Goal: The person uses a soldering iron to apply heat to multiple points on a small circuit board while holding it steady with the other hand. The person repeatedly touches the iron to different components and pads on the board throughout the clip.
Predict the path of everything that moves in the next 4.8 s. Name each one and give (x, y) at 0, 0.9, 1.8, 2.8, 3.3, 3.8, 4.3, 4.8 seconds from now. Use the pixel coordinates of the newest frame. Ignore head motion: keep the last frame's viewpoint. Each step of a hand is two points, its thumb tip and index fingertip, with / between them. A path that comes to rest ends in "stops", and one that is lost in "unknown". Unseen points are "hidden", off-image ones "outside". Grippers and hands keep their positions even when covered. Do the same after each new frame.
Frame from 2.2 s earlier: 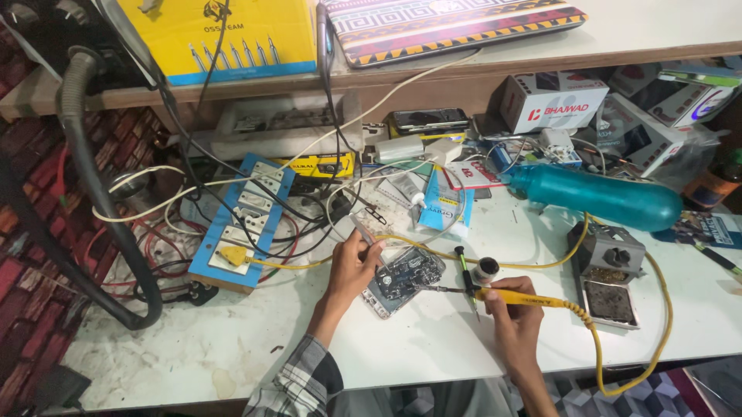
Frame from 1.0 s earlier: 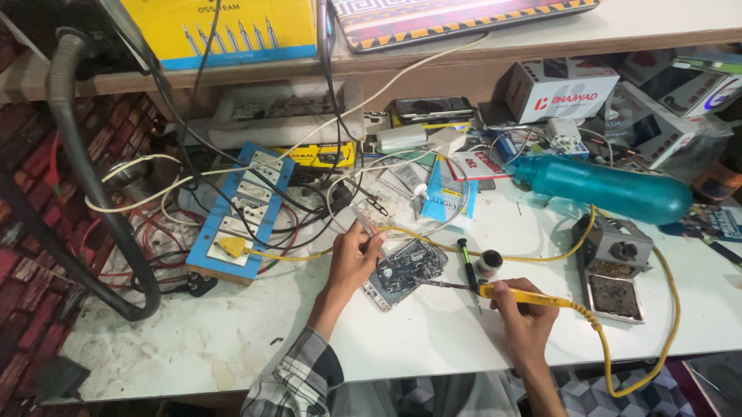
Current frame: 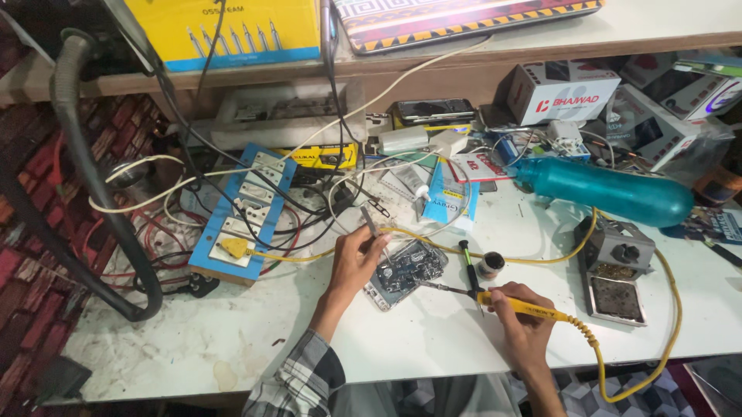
yellow soldering iron: (500, 301) (502, 298) (502, 293) (498, 310) (497, 313) (490, 320) (490, 321) (493, 310)
right hand: (495, 293)/(491, 292) (495, 289)/(491, 292) (502, 283)/(496, 291) (496, 300)/(490, 304) (495, 301)/(492, 307) (484, 309)/(485, 311) (484, 308)/(485, 314) (493, 301)/(487, 300)

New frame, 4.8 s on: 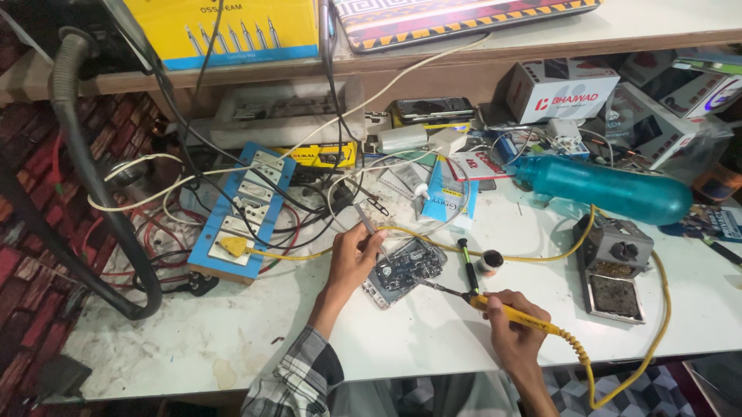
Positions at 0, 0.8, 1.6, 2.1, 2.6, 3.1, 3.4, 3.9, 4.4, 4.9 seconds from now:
yellow soldering iron: (493, 307) (486, 326) (482, 329) (482, 325) stops
right hand: (493, 298)/(486, 298) (476, 313)/(481, 318) (471, 315)/(474, 313) (477, 311)/(479, 315) (472, 317)/(474, 312) (475, 312)/(476, 312) (471, 315)/(474, 311) (479, 307)/(481, 315) (469, 307)/(472, 309) (472, 306)/(474, 309)

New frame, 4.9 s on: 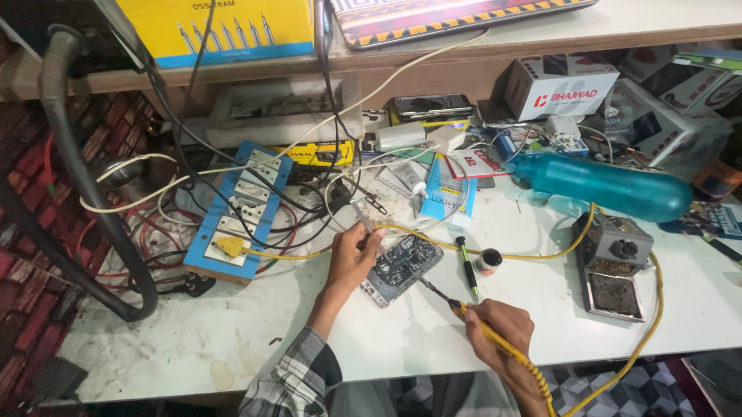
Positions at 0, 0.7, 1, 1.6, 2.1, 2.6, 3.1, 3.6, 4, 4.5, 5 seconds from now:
yellow soldering iron: (477, 323) (478, 324) (477, 328) (482, 350) (482, 346) (481, 343) (483, 337) (481, 339) (480, 336) (496, 292) (498, 278)
opened phone with exposed circuit board: (400, 269) (401, 269) (401, 271) (407, 284) stops
left hand: (383, 230)/(380, 236) (373, 225)/(372, 225) (377, 227)/(372, 232) (392, 239)/(388, 243) (378, 230)/(375, 239) (394, 242)/(389, 246) stops
right hand: (469, 307)/(471, 309) (470, 308)/(471, 312) (472, 310)/(473, 315) (475, 338)/(476, 330) (474, 333)/(475, 326) (475, 330)/(475, 326) (479, 319)/(481, 327) (477, 320)/(480, 328) (473, 318)/(477, 325) (487, 286)/(488, 285) (498, 265)/(493, 276)

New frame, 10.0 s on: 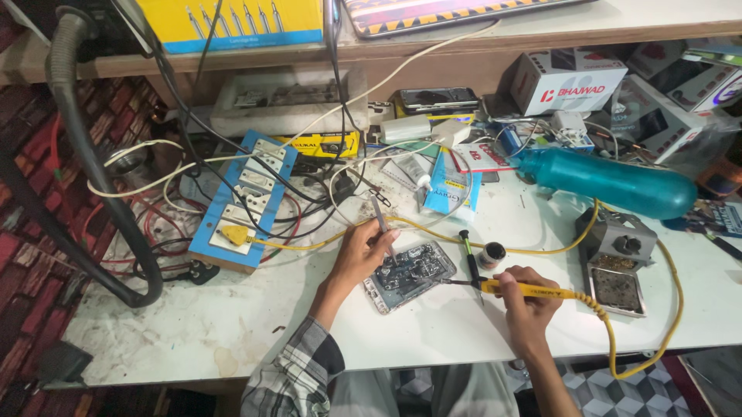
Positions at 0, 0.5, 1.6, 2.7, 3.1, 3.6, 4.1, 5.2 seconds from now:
yellow soldering iron: (503, 287) (500, 297) (499, 298) (499, 295) (498, 301) (496, 302) (495, 299) (500, 296)
right hand: (506, 274)/(500, 285) (499, 287)/(497, 287) (492, 289)/(494, 293) (491, 287)/(494, 292) (494, 285)/(496, 296) (491, 286)/(495, 290) (487, 289)/(492, 293) (500, 282)/(497, 290)

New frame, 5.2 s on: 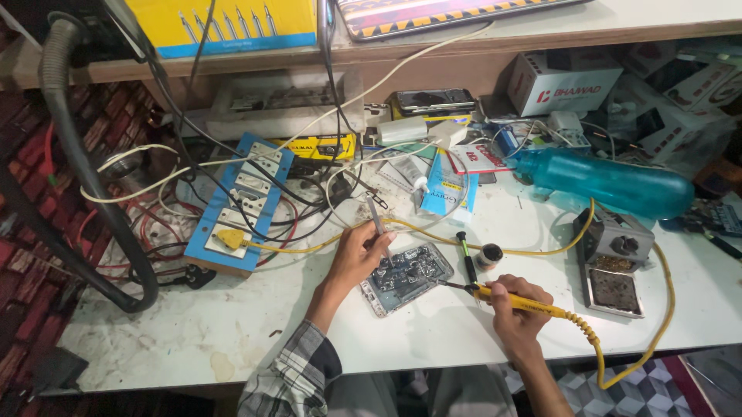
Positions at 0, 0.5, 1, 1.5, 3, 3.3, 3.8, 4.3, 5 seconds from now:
right hand: (498, 283)/(495, 291) (496, 282)/(495, 293) (493, 286)/(493, 297) (494, 281)/(495, 293) (496, 281)/(494, 298) (498, 283)/(496, 295) (493, 292)/(493, 298) (487, 294)/(491, 303) (484, 290)/(489, 297)

